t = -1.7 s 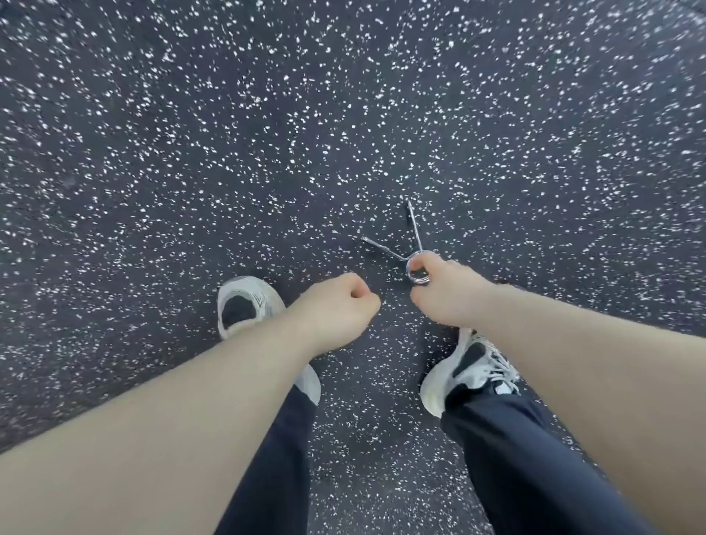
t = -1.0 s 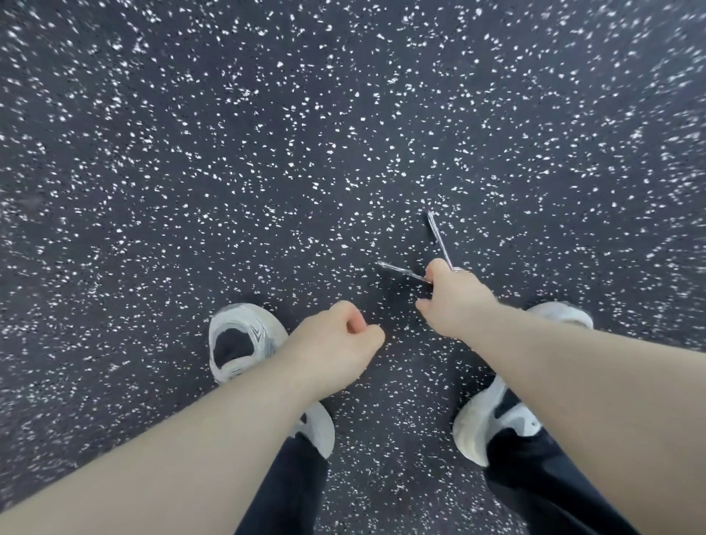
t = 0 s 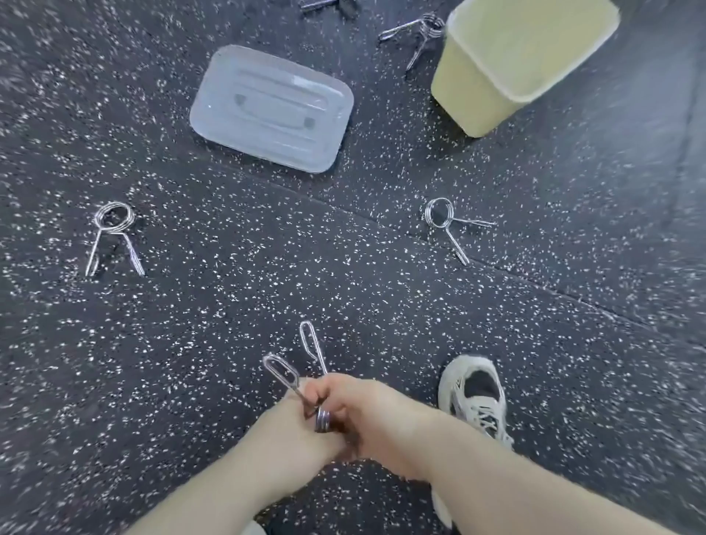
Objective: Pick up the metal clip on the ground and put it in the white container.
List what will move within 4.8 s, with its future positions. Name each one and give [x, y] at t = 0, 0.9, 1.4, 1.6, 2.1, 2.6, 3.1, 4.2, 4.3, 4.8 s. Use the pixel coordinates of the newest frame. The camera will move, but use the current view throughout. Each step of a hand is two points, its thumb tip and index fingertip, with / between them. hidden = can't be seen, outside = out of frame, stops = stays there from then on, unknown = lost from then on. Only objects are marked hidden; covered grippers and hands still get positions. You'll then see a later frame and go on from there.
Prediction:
metal spring clip: [309, 386] [386, 321] [404, 303] [411, 301] [497, 238] [490, 77] [429, 27] [451, 47] [446, 51] [436, 73]
metal spring clip: [449, 224] [449, 224] [447, 223] [461, 236] [556, 240] [553, 104] [490, 38] [490, 54] [478, 69] [455, 88]
left hand: [352, 451]/[344, 420] [396, 351]/[399, 320] [420, 325]/[419, 307] [427, 326]/[428, 301] [506, 271]/[523, 253] [525, 88]/[518, 92] [471, 33]/[462, 44] [472, 35]/[469, 52] [467, 41]/[465, 56] [454, 85]/[461, 72]
right hand: [310, 416]/[316, 409] [453, 261]/[473, 222] [465, 245]/[466, 203] [469, 262]/[485, 233] [588, 244]/[576, 254] [586, 130]/[572, 118] [526, 37]/[530, 36] [495, 60]/[502, 64] [483, 76]/[491, 76] [457, 100]/[471, 85]

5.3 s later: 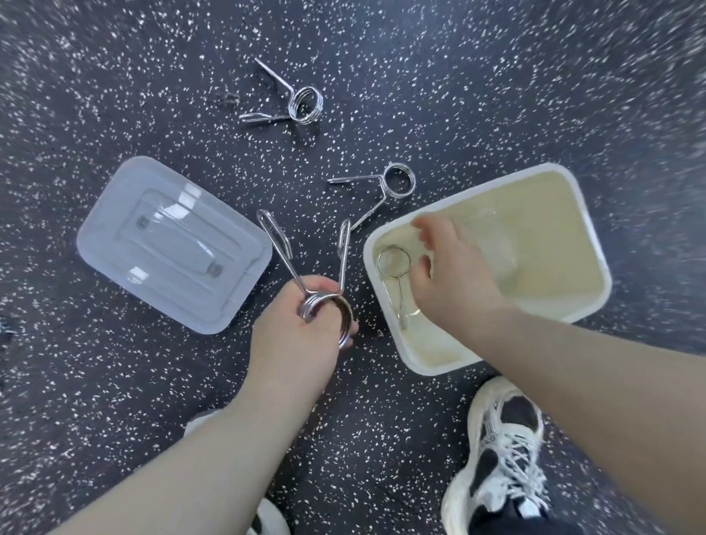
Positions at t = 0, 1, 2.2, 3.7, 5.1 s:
metal spring clip: [317, 289] [466, 279] [416, 277] stops
metal spring clip: [384, 186] [384, 186] [384, 186] [378, 182] [236, 168]
left hand: [328, 306]/[344, 287] [394, 312]/[390, 306] [393, 347]/[392, 365] [297, 192]/[305, 199] [231, 180]/[234, 199]
right hand: [421, 256]/[414, 218] [470, 301]/[494, 286] [418, 307]/[439, 280] [384, 206]/[372, 198] [331, 132]/[306, 107]

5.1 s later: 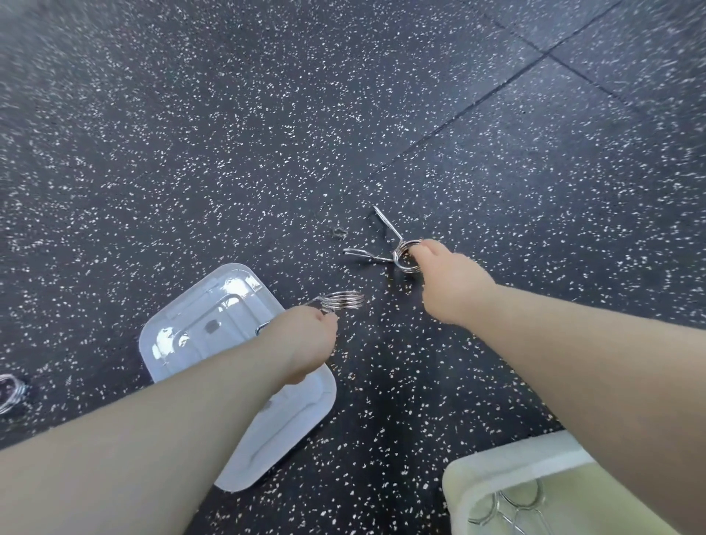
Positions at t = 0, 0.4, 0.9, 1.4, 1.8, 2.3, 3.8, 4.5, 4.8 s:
metal spring clip: [331, 303] [339, 274] [400, 238] [380, 204] [389, 206] [397, 319] [443, 464] [447, 464] [451, 461]
metal spring clip: [397, 250] [416, 278] [433, 283] [426, 252] [434, 253] [573, 402] [570, 496] [571, 501] [565, 483]
left hand: [322, 316]/[321, 340] [338, 301]/[346, 318] [421, 263]/[410, 281] [396, 223]/[407, 239] [407, 224]/[422, 239] [408, 359]/[430, 357] [458, 508]/[462, 508] [462, 507]/[468, 511] [464, 505]/[470, 509]
right hand: [436, 287]/[415, 257] [428, 311]/[425, 295] [441, 289]/[455, 290] [428, 246]/[429, 221] [417, 268]/[438, 257] [555, 444]/[582, 419] [550, 516]/[574, 488] [562, 521]/[578, 501] [557, 498]/[568, 475]

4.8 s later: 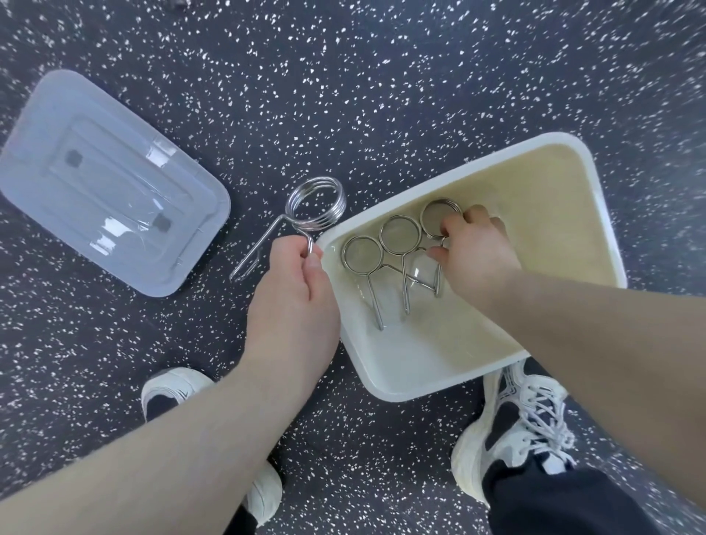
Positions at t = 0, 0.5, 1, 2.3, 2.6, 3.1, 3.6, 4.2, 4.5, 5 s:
metal spring clip: [300, 218] [412, 206] [425, 177] [498, 234] [487, 219] [482, 222] [482, 224] [480, 217] [478, 217] [473, 217]
left hand: [310, 248]/[322, 252] [403, 254]/[420, 240] [415, 234]/[429, 239] [361, 263]/[331, 247] [333, 268]/[317, 265] [328, 263]/[324, 278] [327, 264]/[323, 281] [326, 265]/[322, 280] [325, 264]/[321, 279] [330, 262]/[323, 276]
right hand: [433, 245]/[447, 227] [424, 242]/[403, 254] [431, 186]/[410, 207] [486, 261]/[517, 187] [481, 246]/[496, 213] [463, 244]/[488, 224] [478, 234]/[496, 229] [470, 222]/[481, 216] [473, 229]/[474, 217] [477, 246]/[480, 224]

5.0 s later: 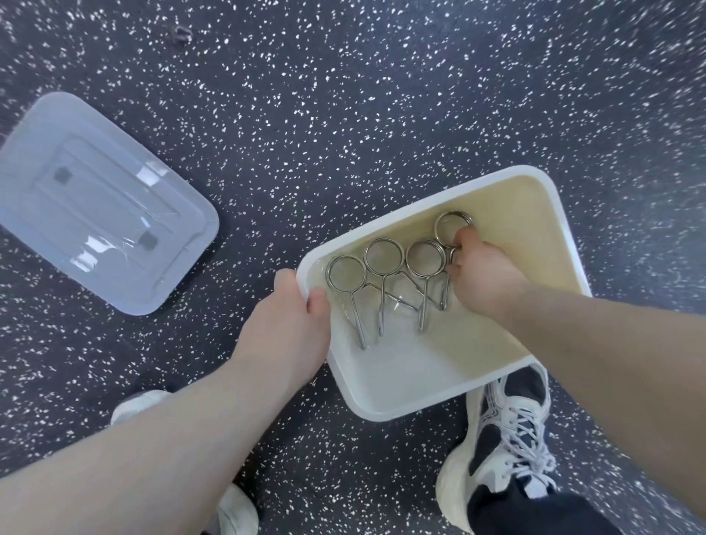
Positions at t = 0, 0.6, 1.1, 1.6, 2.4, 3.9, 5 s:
left hand: [316, 279]/[308, 293] [318, 290]/[315, 316] [316, 288]/[316, 312] [316, 290]/[315, 316] [55, 310]/[93, 317] outside outside
right hand: [457, 268]/[459, 247] [442, 274]/[455, 246] [437, 263]/[454, 241] [446, 262]/[455, 240] [186, 269]/[238, 270] outside outside

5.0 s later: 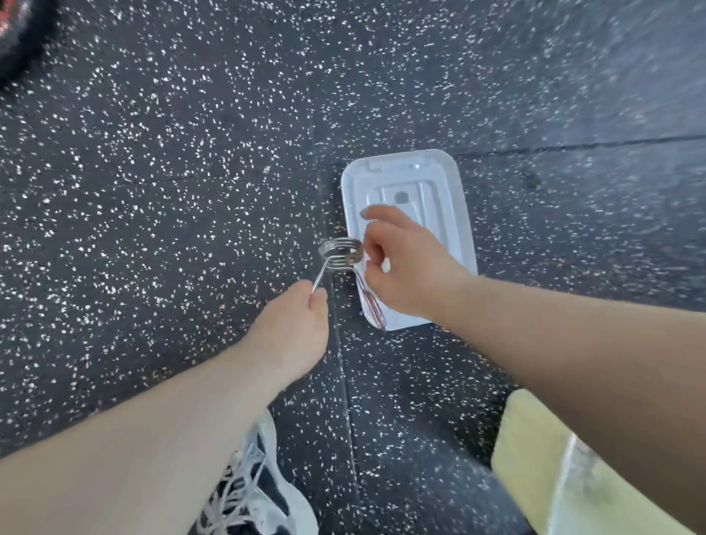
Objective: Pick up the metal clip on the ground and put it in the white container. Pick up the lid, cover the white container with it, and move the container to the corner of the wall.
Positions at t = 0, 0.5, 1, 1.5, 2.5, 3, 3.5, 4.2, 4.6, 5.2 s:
metal spring clip: [344, 270] outside outside outside [664, 482] [668, 474] outside hidden hidden hidden
translucent plastic lid: [410, 226] [410, 226] [410, 226] [410, 226] [410, 226] [410, 226] [410, 226] [410, 226] [407, 236] [421, 248]
left hand: [320, 284]/[319, 314] [635, 389]/[600, 391] [662, 436]/[655, 441] [601, 423]/[587, 398] [577, 406]/[575, 404] [579, 407]/[578, 406] [587, 418]/[583, 406] [426, 357]/[423, 346] [327, 348]/[330, 342] [374, 350]/[373, 348]
right hand: [374, 261]/[375, 262] [583, 340]/[586, 336] outside [622, 492]/[620, 461] [591, 446]/[589, 442] [592, 440]/[589, 437] [619, 459]/[615, 465] [498, 351]/[488, 349] [429, 315]/[426, 327] [482, 312]/[483, 299]

